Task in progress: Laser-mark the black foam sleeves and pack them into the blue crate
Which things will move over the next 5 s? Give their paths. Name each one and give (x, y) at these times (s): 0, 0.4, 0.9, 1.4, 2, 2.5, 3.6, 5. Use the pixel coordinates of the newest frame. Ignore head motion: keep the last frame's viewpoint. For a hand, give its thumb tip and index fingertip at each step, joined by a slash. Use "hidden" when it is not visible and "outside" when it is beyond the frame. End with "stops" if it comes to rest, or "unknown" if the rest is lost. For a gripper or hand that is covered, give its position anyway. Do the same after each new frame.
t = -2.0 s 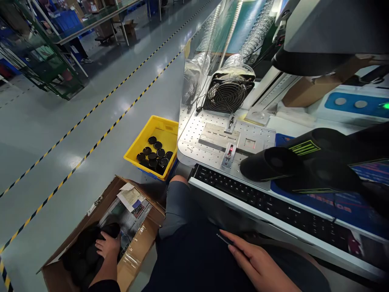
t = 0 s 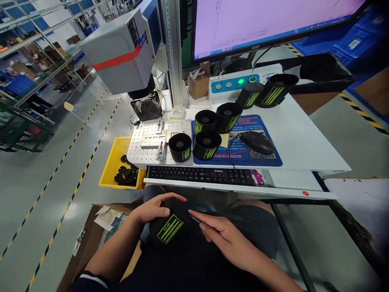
black foam sleeve with green stripes: (170, 223) (178, 224) (183, 218) (219, 186) (250, 140) (250, 149) stops
round black cap: (177, 208) (186, 207) (195, 199) (263, 193) (293, 203) (264, 198) hidden hidden
thin metal pry tool: (196, 219) (205, 223) hidden hidden hidden hidden (184, 216) (179, 217)
left hand: (170, 213)/(184, 201) (190, 224)/(198, 203) (193, 205)/(196, 192) (243, 191)/(230, 157) (271, 152)/(260, 120) (261, 172)/(254, 137) (124, 182)/(124, 183) unknown
right hand: (202, 223)/(188, 211) (209, 226)/(193, 208) (211, 210)/(198, 195) (275, 210)/(261, 198) (309, 220)/(289, 208) (279, 215)/(262, 201) (185, 218)/(185, 207) (180, 220)/(179, 211)

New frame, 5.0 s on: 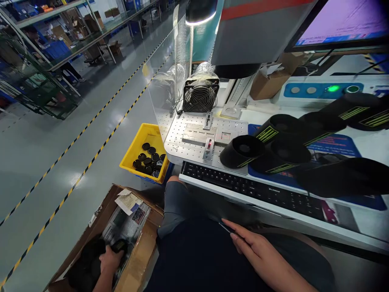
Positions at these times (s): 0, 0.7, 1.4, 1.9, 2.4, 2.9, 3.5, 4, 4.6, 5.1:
black foam sleeve with green stripes: hidden (150, 194) (255, 234) (235, 233) (230, 230) (250, 235) (256, 237) (263, 239) (258, 238) (257, 234)
round black cap: hidden hidden (252, 219) (231, 213) (231, 207) (261, 221) (270, 231) (277, 233) (273, 230) (264, 218)
thin metal pry tool: (225, 227) (254, 233) (285, 236) (283, 237) (282, 239) (283, 242) (294, 254) (287, 253) hidden hidden
right hand: (232, 232)/(222, 219) (262, 240)/(244, 223) (307, 244)/(266, 224) (303, 244)/(264, 223) (304, 249)/(263, 225) (306, 254)/(266, 227) (315, 263)/(273, 234) (300, 256)/(266, 229) (290, 255)/(266, 227) (288, 244)/(271, 218)

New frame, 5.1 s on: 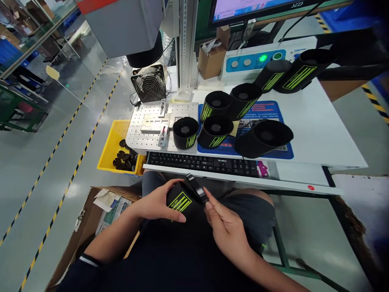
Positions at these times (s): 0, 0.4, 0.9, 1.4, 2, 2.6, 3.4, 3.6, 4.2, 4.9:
black foam sleeve with green stripes: (184, 204) (144, 185) (143, 192) (130, 191) (117, 189) (112, 186) (107, 182) (116, 166) (137, 131) (134, 123)
black foam sleeve with green stripes: (185, 132) (185, 132) (185, 132) (185, 132) (185, 132) (185, 132) (185, 132) (185, 132) (185, 132) (192, 124)
round black cap: (196, 189) (203, 184) (184, 191) (167, 210) (137, 188) hidden hidden hidden hidden hidden
thin metal pry tool: hidden hidden hidden hidden (175, 211) (256, 190) (298, 126) (312, 132) stops
left hand: (185, 222)/(185, 181) (129, 170)/(167, 167) (127, 177)/(161, 169) unknown
right hand: (208, 205)/(203, 188) (214, 200)/(208, 183) (198, 205)/(186, 190) (179, 216)/(168, 204) (180, 214)/(173, 199) (263, 196)/(251, 196) (310, 129)/(300, 128) (314, 125)/(307, 122) (199, 150)/(191, 121) (196, 137)/(190, 100)

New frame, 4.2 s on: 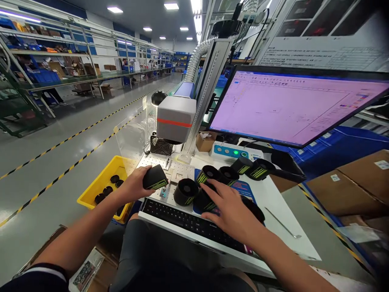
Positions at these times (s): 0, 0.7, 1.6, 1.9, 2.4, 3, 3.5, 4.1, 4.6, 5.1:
black foam sleeve with green stripes: (155, 178) (153, 171) (175, 181) (168, 212) (191, 225) (225, 244) (189, 190) (176, 176) stops
black foam sleeve with green stripes: (186, 192) (200, 187) (260, 187) stops
left hand: (153, 189)/(153, 167) (153, 180)/(153, 161) (172, 190)/(176, 169) (161, 220)/(174, 197) unknown
right hand: (204, 211)/(200, 185) (205, 200)/(204, 172) (261, 187)/(272, 177) (265, 185)/(273, 177) unknown

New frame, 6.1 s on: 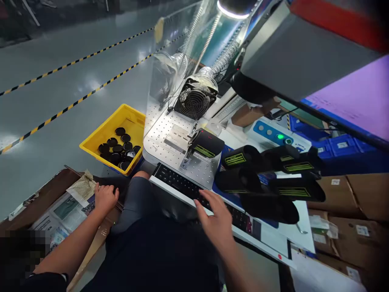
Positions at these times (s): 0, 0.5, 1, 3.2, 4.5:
black foam sleeve with green stripes: (207, 145) (207, 145) (207, 145) (209, 132) (209, 134)
right hand: (198, 200)/(200, 190) (193, 209)/(192, 199) (195, 212)/(191, 204) (203, 145)/(222, 124) (217, 129)/(216, 128)

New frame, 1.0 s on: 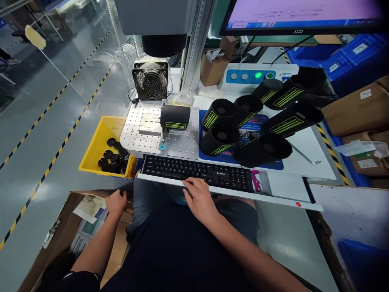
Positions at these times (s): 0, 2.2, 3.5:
black foam sleeve with green stripes: (175, 117) (169, 110) (170, 112)
right hand: (186, 188)/(181, 182) (167, 124)/(180, 97) (173, 104)/(175, 103)

